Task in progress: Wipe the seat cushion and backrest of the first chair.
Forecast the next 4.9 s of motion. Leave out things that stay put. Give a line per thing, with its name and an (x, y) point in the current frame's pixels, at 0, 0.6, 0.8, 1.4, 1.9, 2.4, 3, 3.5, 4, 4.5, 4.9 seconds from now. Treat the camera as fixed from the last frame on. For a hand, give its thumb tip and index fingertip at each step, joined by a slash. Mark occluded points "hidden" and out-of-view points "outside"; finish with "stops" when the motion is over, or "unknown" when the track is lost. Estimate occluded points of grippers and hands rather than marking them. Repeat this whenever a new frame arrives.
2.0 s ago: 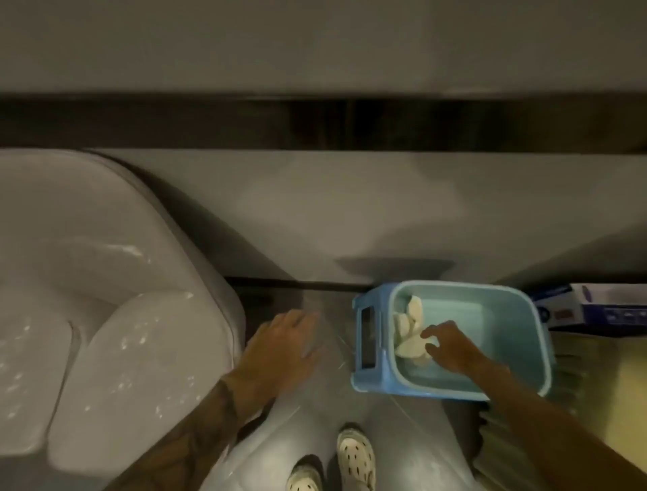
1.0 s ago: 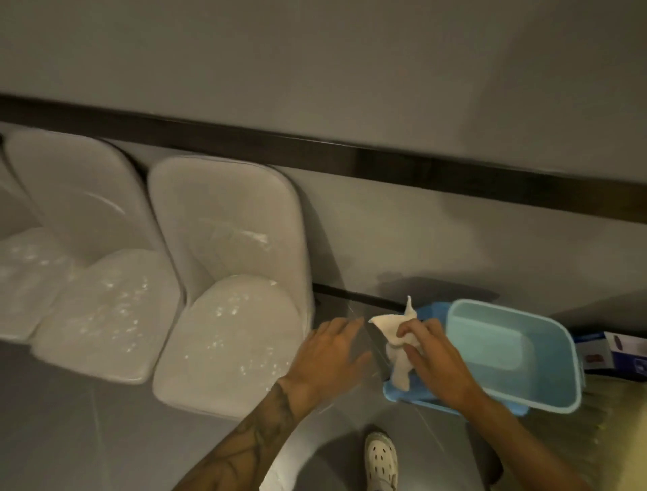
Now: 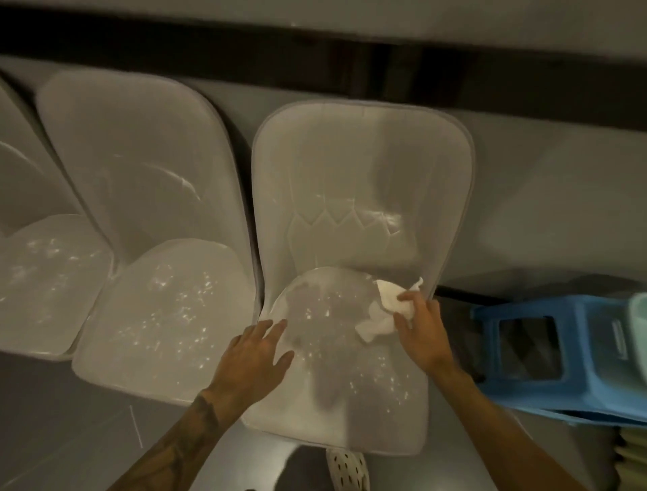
white cloth: (387, 309) (376, 325) (376, 321) (375, 314) (361, 299) (357, 302) (359, 298) (349, 289) (363, 288) (368, 291) (363, 294)
left hand: (291, 348)/(282, 315) (279, 330)/(276, 314) (283, 326)/(281, 309) (283, 332)/(282, 316) (283, 331)/(282, 317) (278, 329)/(278, 315) (279, 328)/(280, 314) (281, 330)/(284, 312) (276, 322)/(282, 307) stops
right hand: (396, 317)/(397, 303) (368, 324)/(380, 310) (375, 314)/(385, 303) (369, 312)/(376, 301) (371, 301)/(381, 295) (361, 298)/(374, 297) (366, 296)/(377, 292) (358, 286)/(365, 279) (372, 287)/(381, 282) (379, 291)/(388, 286) (371, 294)/(383, 289)

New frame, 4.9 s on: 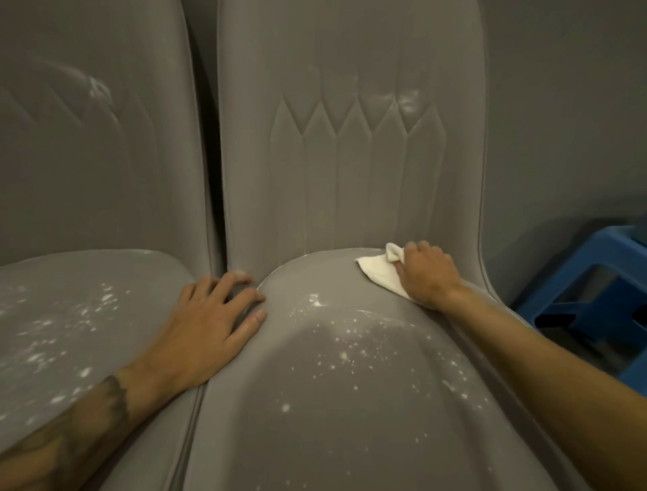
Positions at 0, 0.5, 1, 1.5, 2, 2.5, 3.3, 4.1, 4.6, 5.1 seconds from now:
white cloth: (384, 270) (372, 273) (370, 296) (331, 290) (337, 277) (315, 269) (279, 289) (272, 319) (283, 303) (281, 287)
left hand: (260, 312)/(263, 302) (257, 310)/(265, 299) (255, 309)/(262, 303) (252, 310)/(262, 302) (249, 309)/(261, 302) (236, 313)/(240, 307) (230, 315)/(236, 301) (231, 316)/(238, 300) (229, 317)/(237, 301) (226, 316)/(236, 301)
right hand: (398, 257)/(410, 252) (390, 262)/(396, 257) (377, 281)/(384, 281) (335, 272)/(346, 270) (345, 263)/(356, 260) (320, 255)/(332, 252) (280, 292)/(288, 280) (257, 307)/(287, 305) (274, 291)/(297, 292) (275, 269)/(290, 265)

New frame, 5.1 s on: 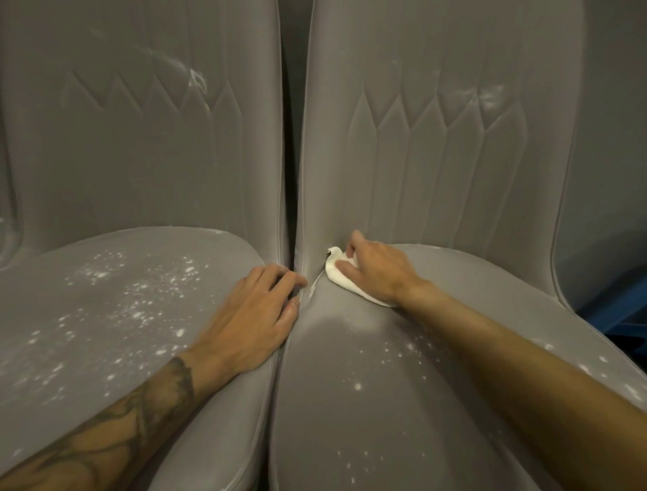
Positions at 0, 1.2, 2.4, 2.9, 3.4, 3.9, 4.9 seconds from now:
white cloth: (344, 275) (378, 281) (434, 308) (502, 295) (492, 302) (468, 328) (336, 365)
right hand: (340, 258)/(354, 255) (379, 265)/(389, 261) (431, 299)/(442, 293) (502, 281)/(515, 283) (488, 289)/(501, 291) (469, 312)/(480, 307) (331, 349)/(340, 336)

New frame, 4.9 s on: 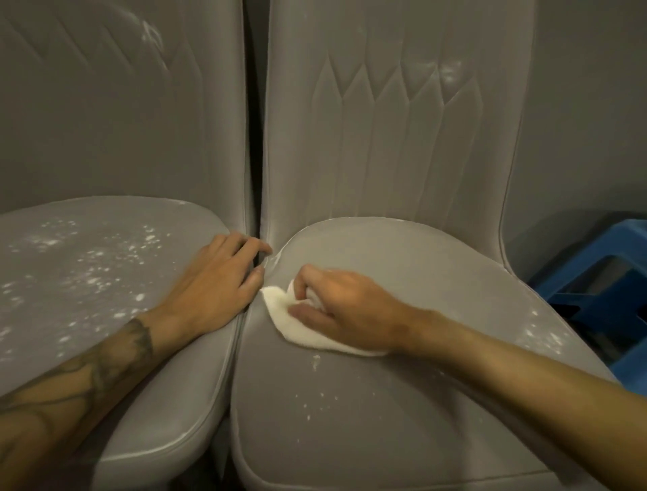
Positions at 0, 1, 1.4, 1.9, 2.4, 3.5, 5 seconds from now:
white cloth: (298, 323) (317, 299) (362, 298) (396, 287) (413, 279) (477, 272) (448, 351)
left hand: (261, 267)/(268, 251) (260, 262)/(266, 252) (272, 278)/(277, 267) (274, 278)/(276, 268) (273, 280)/(275, 268) (276, 283)/(277, 270) (276, 278)/(274, 275)
right hand: (293, 308)/(302, 296) (318, 279)/(328, 271) (364, 281)/(373, 275) (394, 271)/(403, 265) (411, 266)/(421, 261) (474, 264)/(483, 264) (454, 337)/(461, 330)

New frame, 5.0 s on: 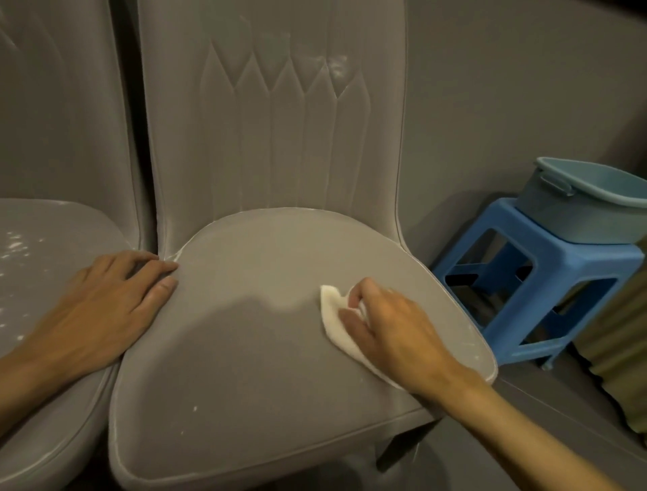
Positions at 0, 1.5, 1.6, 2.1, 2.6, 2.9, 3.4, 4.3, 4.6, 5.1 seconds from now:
white cloth: (340, 325) (410, 312) (369, 340) (271, 342) (223, 350) (281, 336) (178, 356) (134, 345) (101, 432) outside
left hand: (167, 276)/(172, 273) (164, 276)/(180, 273) (163, 276)/(182, 270) (169, 275)/(175, 271) (165, 280)/(171, 271) (152, 281)/(161, 275) (159, 279)/(158, 275) (134, 263)/(150, 261) (118, 274)/(133, 268) (126, 278)/(138, 271)
right hand: (343, 311)/(351, 304) (410, 297)/(420, 298) (372, 329)/(380, 324) (281, 323)/(293, 320) (235, 339)/(252, 338) (289, 314)/(304, 312) (182, 332)/(202, 327) (140, 311)/(167, 301) (117, 400)/(137, 399) (126, 454)/(149, 457)

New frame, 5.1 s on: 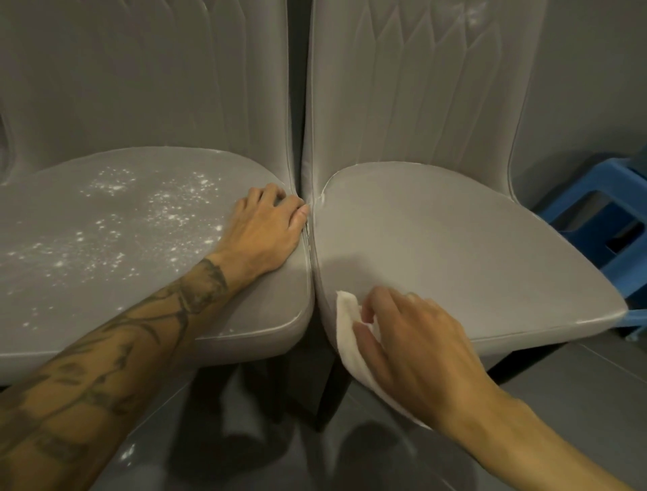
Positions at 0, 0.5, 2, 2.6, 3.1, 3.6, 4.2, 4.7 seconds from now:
white cloth: (353, 343) (380, 342) (571, 263) (514, 217) (440, 170) (383, 159) (343, 182) (334, 191)
left hand: (304, 208)/(300, 206) (322, 220)/(316, 215) (310, 237)/(309, 221) (314, 232)/(312, 221) (327, 202)/(313, 211) (326, 205)/(311, 214) (319, 201)/(312, 210) (301, 199)/(296, 193)
right hand: (356, 320)/(370, 325) (392, 309)/(395, 316) (575, 248)/(584, 254) (521, 201)/(528, 210) (453, 160)/(453, 164) (384, 146)/(386, 159) (348, 178)/(345, 184) (331, 181)/(336, 184)

